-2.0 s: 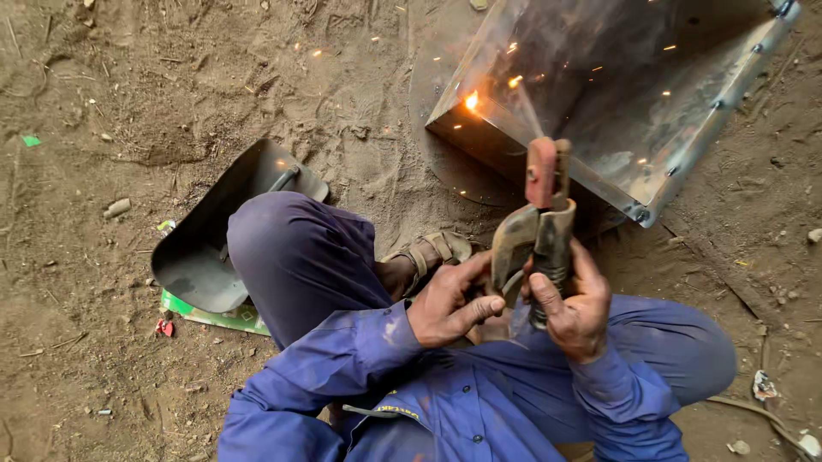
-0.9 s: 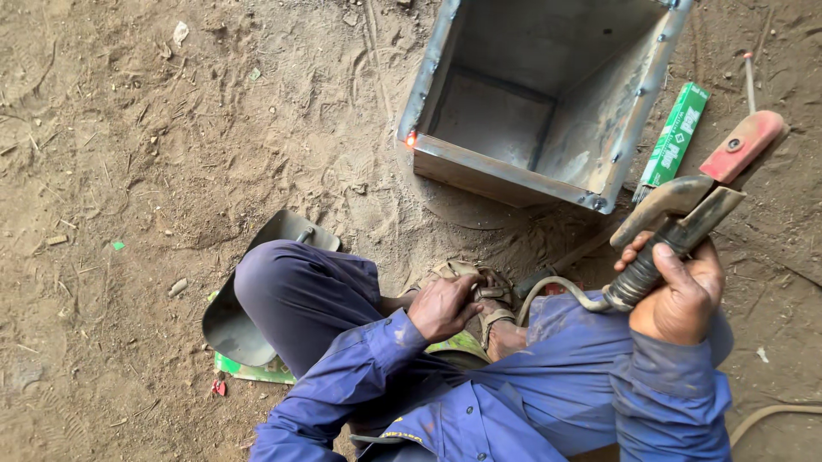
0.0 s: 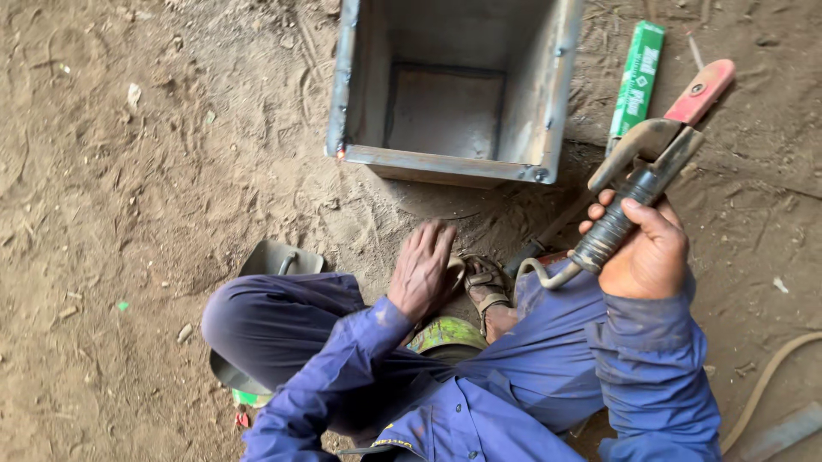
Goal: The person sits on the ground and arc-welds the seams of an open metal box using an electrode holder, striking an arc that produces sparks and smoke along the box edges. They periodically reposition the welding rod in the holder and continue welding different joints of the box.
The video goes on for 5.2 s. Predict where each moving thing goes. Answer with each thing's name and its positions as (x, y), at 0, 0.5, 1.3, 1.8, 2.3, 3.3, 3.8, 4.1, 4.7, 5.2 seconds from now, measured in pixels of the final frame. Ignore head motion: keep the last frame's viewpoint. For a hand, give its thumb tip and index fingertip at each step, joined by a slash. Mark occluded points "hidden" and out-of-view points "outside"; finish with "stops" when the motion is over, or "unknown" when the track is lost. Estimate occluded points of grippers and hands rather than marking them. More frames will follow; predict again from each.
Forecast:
electrode holder with red jaws: (651, 169) (642, 169) (641, 170) (657, 174) (656, 181) (640, 149) (697, 17) (538, 34) (465, 80) (463, 101)
open metal box: (452, 80) (454, 65) (453, 64) (455, 78) (491, 75) (476, 74) (467, 77) (458, 76) (485, 62) (485, 62)
left hand: (462, 267)/(452, 224) (489, 169)/(484, 131) (496, 156)/(489, 147) (482, 187)/(483, 170) (438, 156)/(436, 151) (453, 141)/(448, 140) (429, 129)/(432, 126) (419, 138)/(436, 102) (485, 188)/(465, 115) (449, 246)/(442, 150)
right hand: (631, 205)/(629, 177) (632, 198)/(618, 177) (633, 195)/(616, 179) (648, 199)/(633, 180) (637, 224)/(632, 191) (617, 162)/(607, 144) (677, 62)/(661, 44) (546, 64)/(533, 51) (487, 136)/(479, 96) (487, 153)/(485, 107)

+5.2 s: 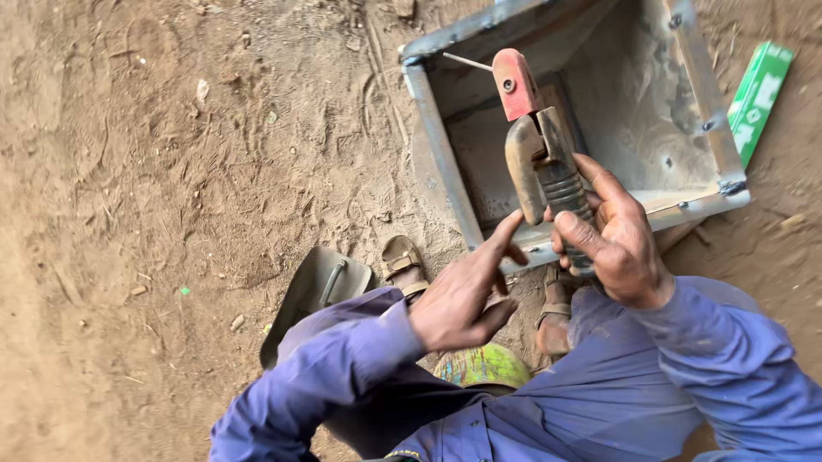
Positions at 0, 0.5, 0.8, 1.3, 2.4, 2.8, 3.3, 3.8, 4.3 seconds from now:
electrode holder with red jaws: (542, 154) (535, 134) (533, 122) (526, 128) (515, 128) (514, 129) (513, 130) (517, 122) (514, 129)
left hand: (506, 306)/(513, 211) (527, 284)/(500, 182) (548, 278)/(506, 168) (546, 284)/(495, 180) (543, 281)/(484, 183) stops
right hand: (562, 219)/(564, 158) (554, 209)/(567, 131) (556, 199)/(574, 121) (550, 202)/(563, 131) (538, 201)/(549, 130) (539, 199)/(548, 129) (538, 201)/(547, 131) (542, 200)/(554, 128) (538, 201)/(548, 132)

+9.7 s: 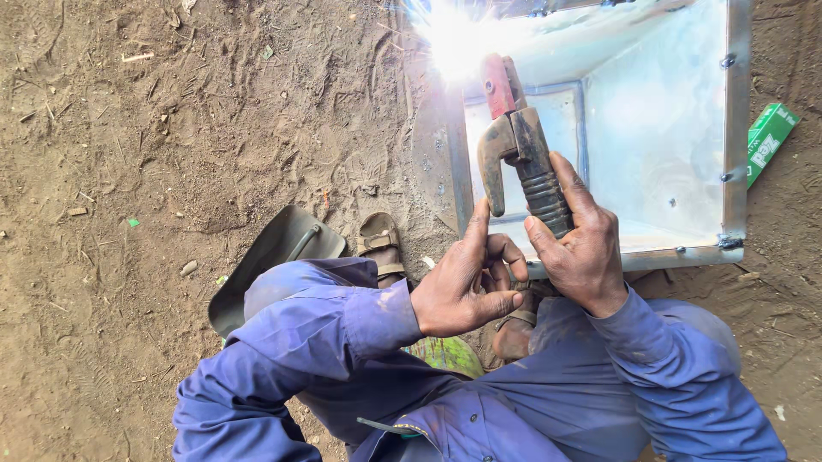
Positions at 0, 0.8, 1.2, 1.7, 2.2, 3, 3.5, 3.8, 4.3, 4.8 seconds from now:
electrode holder with red jaws: (521, 142) (546, 145) (529, 185) (521, 189) stops
left hand: (515, 303)/(478, 189) (526, 313)/(500, 198) (513, 337)/(490, 232) (507, 341)/(486, 237) stops
right hand: (530, 219)/(558, 151) (545, 226)/(583, 159) (533, 255)/(566, 196) (531, 261)/(557, 197) stops

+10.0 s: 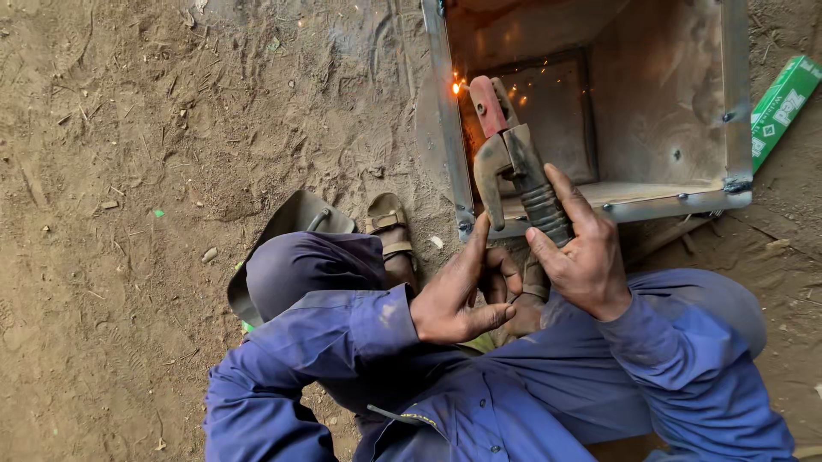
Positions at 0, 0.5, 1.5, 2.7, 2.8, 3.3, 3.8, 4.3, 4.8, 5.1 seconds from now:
electrode holder with red jaws: (514, 157) (513, 158) (512, 164) (530, 165) (533, 166) (542, 182) (544, 216) (560, 227) (541, 231) (538, 224)
left hand: (507, 312)/(483, 208) (506, 314)/(481, 207) (507, 316)/(481, 210) (510, 324)/(496, 216) (511, 325)/(499, 217) (522, 353)/(511, 232) (517, 399)/(510, 268) (520, 392)/(520, 272) (508, 381)/(512, 277) (518, 378)/(509, 271)
right hand: (533, 232)/(551, 165) (531, 229)/(548, 163) (531, 233)/(547, 167) (543, 242)/(565, 173) (545, 242)/(569, 174) (554, 260)/(579, 191) (556, 293)/(580, 228) (564, 305)/(597, 239) (557, 300)/(579, 239) (555, 293)/(574, 230)

